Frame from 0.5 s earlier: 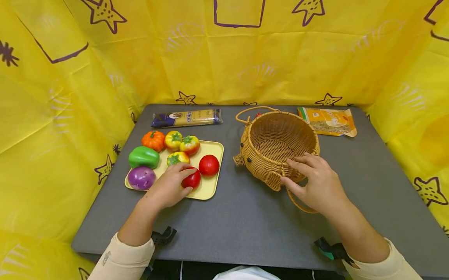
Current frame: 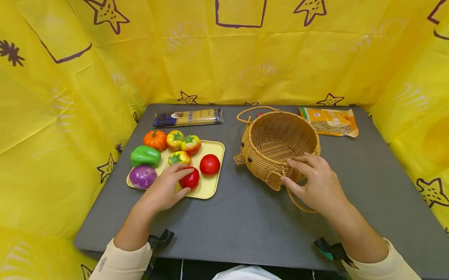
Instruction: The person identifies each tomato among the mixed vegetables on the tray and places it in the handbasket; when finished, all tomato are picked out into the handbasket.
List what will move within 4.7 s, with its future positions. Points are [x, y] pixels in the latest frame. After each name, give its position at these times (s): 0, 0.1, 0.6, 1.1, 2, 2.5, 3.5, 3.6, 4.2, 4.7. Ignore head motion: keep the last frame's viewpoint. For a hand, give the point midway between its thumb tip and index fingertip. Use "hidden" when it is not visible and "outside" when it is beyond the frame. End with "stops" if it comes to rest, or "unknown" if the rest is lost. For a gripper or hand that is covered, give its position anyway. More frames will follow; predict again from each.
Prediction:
red tomato: [189, 178] [189, 177] [199, 162] [225, 138] [277, 135] [293, 160] stops
red tomato: [210, 165] [210, 165] [210, 165] [210, 165] [210, 165] [210, 165] [210, 165] [212, 165] [210, 165] [217, 151]
left hand: [189, 181] [188, 181] [196, 165] [220, 141] [268, 136] [271, 140] [219, 155] [216, 159] [211, 165] [218, 150]

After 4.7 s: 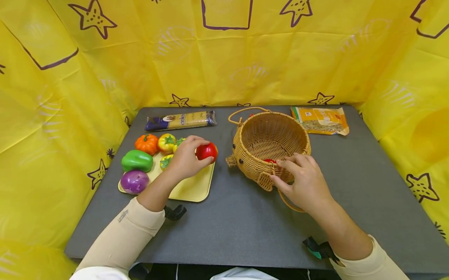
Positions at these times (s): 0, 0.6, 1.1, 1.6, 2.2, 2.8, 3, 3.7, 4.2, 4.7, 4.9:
red tomato: [206, 153] [233, 129] [256, 133] [259, 141] [271, 147] stops
left hand: [208, 152] [233, 128] [257, 133] [262, 143] [254, 141] [200, 147] [184, 153] [168, 162] [165, 164] [169, 158] [174, 156]

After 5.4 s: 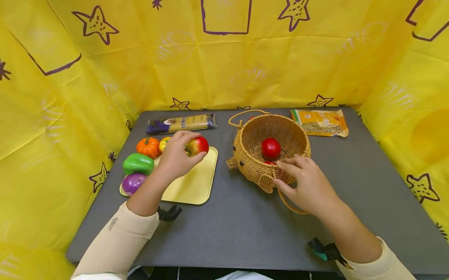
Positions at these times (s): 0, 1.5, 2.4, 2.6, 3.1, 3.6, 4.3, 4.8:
yellow-red tomato with green stem: [197, 146] [254, 151] [251, 155] stops
yellow-red tomato with green stem: [185, 151] [185, 151] [185, 151] [185, 151] [185, 150] [186, 150] [194, 143] [218, 131]
left hand: [200, 145] [267, 146] [200, 137] [191, 143] [187, 149] [186, 150] [195, 143] [220, 131]

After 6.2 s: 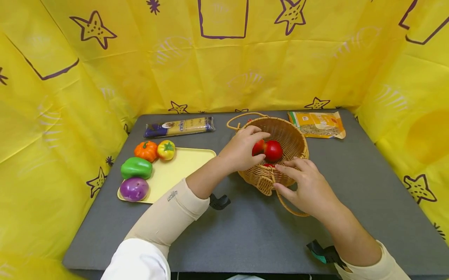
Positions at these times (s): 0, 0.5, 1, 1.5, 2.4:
yellow-red tomato with green stem: [166, 150] [166, 150] [168, 148] [169, 147] [185, 145]
left hand: [266, 145] [228, 139] [180, 142] [169, 146] [186, 145]

